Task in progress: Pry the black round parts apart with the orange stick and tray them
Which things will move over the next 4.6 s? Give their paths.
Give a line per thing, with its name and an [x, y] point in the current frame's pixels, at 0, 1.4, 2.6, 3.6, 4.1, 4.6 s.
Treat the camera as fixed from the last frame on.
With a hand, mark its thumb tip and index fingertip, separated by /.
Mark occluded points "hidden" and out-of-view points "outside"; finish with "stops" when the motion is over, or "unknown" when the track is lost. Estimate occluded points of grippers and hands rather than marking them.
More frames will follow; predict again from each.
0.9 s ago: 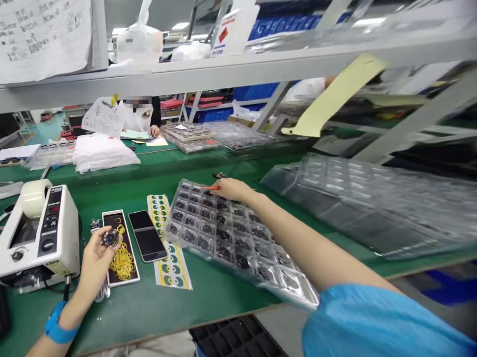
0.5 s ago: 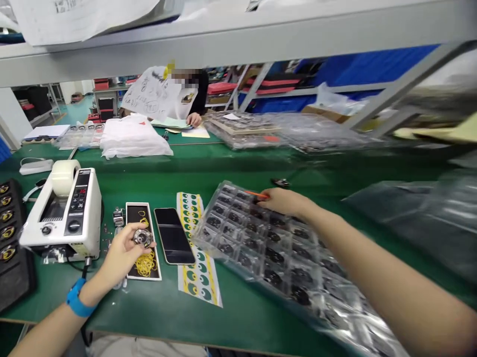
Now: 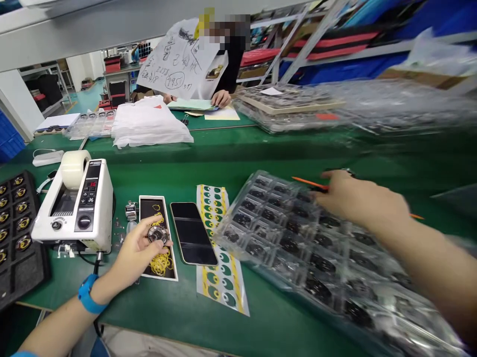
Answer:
orange stick: [350, 195] [208, 239] [193, 244] [191, 241] [194, 238] [194, 247]
black round part with yellow ring: [157, 234] [173, 242] stops
left hand: [168, 242]/[164, 219] [178, 252]/[178, 230] [175, 247]/[176, 238] [181, 240]/[171, 235] [179, 243]/[173, 240] [176, 246]/[162, 247]
right hand: [279, 178]/[289, 185] [181, 243]/[186, 253] [180, 241]/[180, 251] [175, 240]/[175, 241] [179, 241]/[187, 250] [175, 245]/[176, 252]

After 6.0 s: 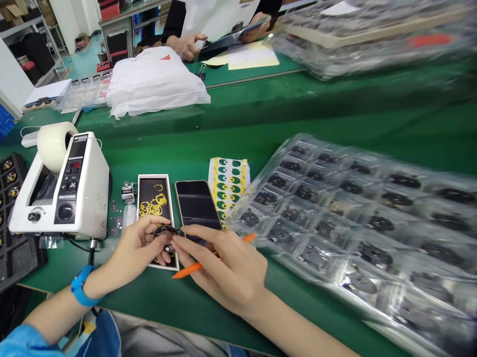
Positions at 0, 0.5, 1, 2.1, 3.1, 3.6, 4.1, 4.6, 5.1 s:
orange stick: [212, 256] [205, 248] [205, 251] [197, 273] [198, 256] [203, 256] [207, 256] [196, 254] [200, 260]
black round part with yellow ring: [165, 234] [166, 240] [165, 241] [157, 242] [164, 242] [163, 246] [163, 249] [172, 278] [175, 283]
piece of clear tape: hidden hidden hidden hidden [47, 246] [47, 252] [89, 269] [183, 308] [177, 298]
left hand: [177, 239]/[173, 228] [172, 244]/[175, 228] [169, 244]/[174, 235] [166, 247]/[161, 237] [160, 243]/[173, 240] [46, 253]/[77, 247] [57, 245]/[62, 264] [170, 289]/[160, 305] [165, 268]/[155, 289]
right hand: [185, 239]/[176, 241] [179, 238]/[171, 237] [180, 243]/[171, 239] [179, 247]/[175, 259] [173, 234]/[176, 255] unknown

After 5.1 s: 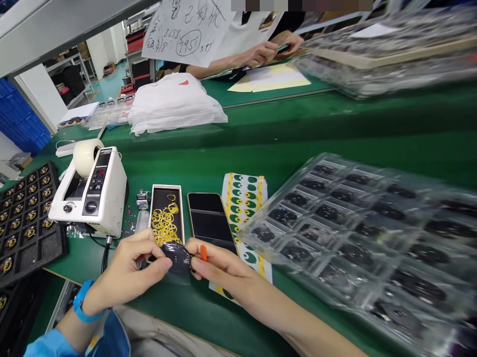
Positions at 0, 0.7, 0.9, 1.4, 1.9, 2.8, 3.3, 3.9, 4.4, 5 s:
orange stick: [203, 254] [200, 252] [198, 251] [197, 250] [199, 248] hidden hidden [185, 215] [225, 222] [223, 236]
black round part with yellow ring: [177, 258] [176, 258] [176, 258] [177, 257] [177, 255] hidden hidden [201, 162] stops
black round part with yellow ring: outside outside outside outside outside outside outside outside [155, 231] [162, 216]
left hand: [172, 256]/[163, 275] [169, 255]/[159, 274] [169, 254]/[159, 273] [171, 253]/[158, 272] [154, 239]/[144, 251] [159, 278]/[163, 265] [4, 272]/[10, 269] outside [160, 230]/[156, 219] [160, 219]/[163, 205]

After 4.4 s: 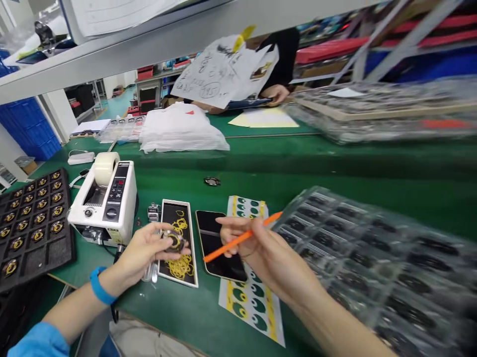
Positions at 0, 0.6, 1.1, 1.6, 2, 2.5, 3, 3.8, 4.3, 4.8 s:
orange stick: [243, 237] [244, 248] [234, 277] [232, 263] [217, 270] [263, 266] [212, 272] [235, 266] [204, 268] outside
black round part with yellow ring: [173, 241] [180, 227] [177, 224] [187, 231] [182, 232] [178, 241] [185, 246] [180, 238] [168, 223] [168, 221]
left hand: [180, 239]/[172, 230] [180, 229]/[181, 217] [181, 226]/[178, 211] [191, 234]/[186, 219] [185, 232]/[185, 218] [194, 245]/[186, 236] [192, 251]/[193, 242] [184, 249]/[187, 230] [179, 229]/[168, 214] [178, 228]/[167, 214]
right hand: [247, 215]/[215, 223] [233, 244]/[214, 242] [220, 267]/[200, 257] [216, 254]/[203, 240] [213, 269]/[190, 250] [241, 252]/[222, 243] [204, 253]/[199, 252] [205, 255]/[209, 268] [200, 254]/[200, 259] [438, 216]/[451, 235]

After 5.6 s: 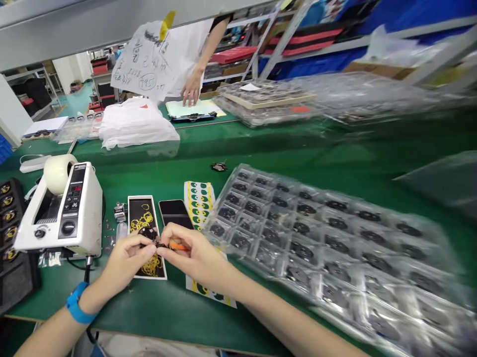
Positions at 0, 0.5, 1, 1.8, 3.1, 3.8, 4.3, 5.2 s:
orange stick: [177, 246] [185, 271] [189, 235] [182, 238] [172, 238] [205, 289] [200, 282] [184, 258]
black round part with yellow ring: [148, 244] [150, 243] [157, 240] [158, 242] [153, 245] [166, 277] [164, 268] [153, 249]
black round cover: [160, 244] [156, 253] [159, 244] [160, 244] [156, 247] [166, 277] [164, 268] [153, 246]
left hand: [160, 246]/[157, 252] [158, 245]/[151, 258] [159, 250]/[160, 227] [160, 251]/[165, 230] [160, 242]/[160, 239] [152, 280]/[163, 282] unknown
right hand: [158, 246]/[168, 252] [168, 250]/[155, 252] [164, 239]/[167, 249] [166, 239]/[168, 250] [160, 240]/[167, 251] [180, 272]/[167, 274] [177, 264]/[166, 266] [163, 245]/[158, 246]

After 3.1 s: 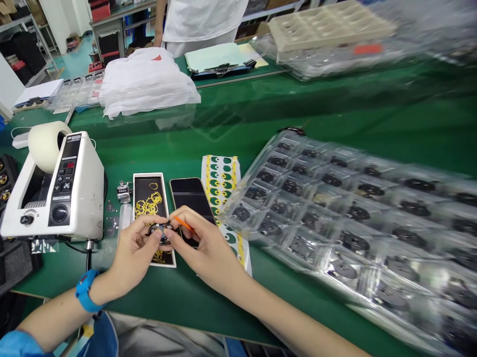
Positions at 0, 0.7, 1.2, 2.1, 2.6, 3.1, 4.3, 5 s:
orange stick: [184, 224] [225, 287] [219, 279] [200, 250] [198, 251] [197, 248] [199, 259] [194, 248]
black round part with yellow ring: [160, 232] [175, 270] [173, 259] [160, 236] [160, 240] [158, 239] [155, 237] [160, 236]
black round cover: [163, 234] [175, 270] [173, 259] [160, 233] [161, 235] [159, 235] hidden hidden
left hand: [169, 230]/[168, 224] [158, 275]/[172, 279] unknown
right hand: [169, 226]/[177, 239] [192, 263]/[176, 266] [189, 255]/[175, 257] [173, 233]/[167, 234] [171, 239]/[166, 237] [167, 237]/[165, 237] [169, 236]/[179, 257] [168, 229]/[172, 248]

